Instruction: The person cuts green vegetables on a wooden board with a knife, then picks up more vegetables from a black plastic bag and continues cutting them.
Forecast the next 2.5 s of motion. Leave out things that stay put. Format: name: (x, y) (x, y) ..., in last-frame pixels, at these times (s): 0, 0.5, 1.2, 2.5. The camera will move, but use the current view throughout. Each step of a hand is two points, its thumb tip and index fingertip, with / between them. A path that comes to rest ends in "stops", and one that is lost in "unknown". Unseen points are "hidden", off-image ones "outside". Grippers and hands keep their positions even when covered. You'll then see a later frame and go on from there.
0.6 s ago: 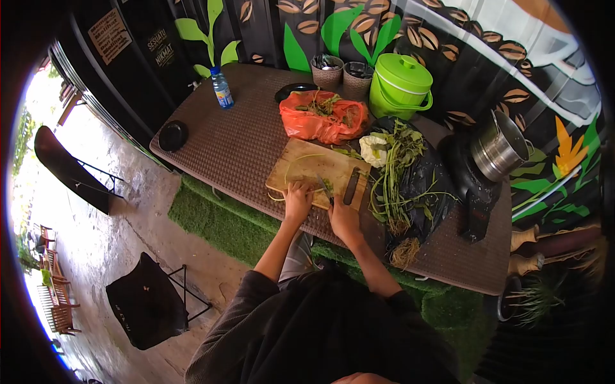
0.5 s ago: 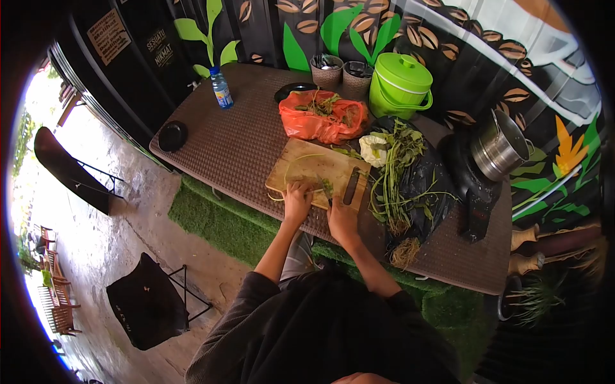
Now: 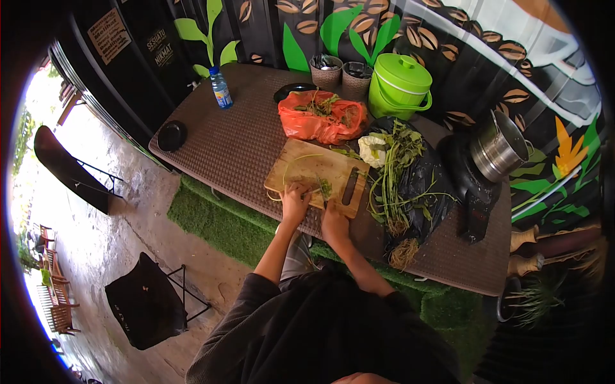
right hand: (324, 207)/(332, 200) (323, 208)/(333, 198) (321, 210)/(330, 201) (313, 201)/(322, 193)

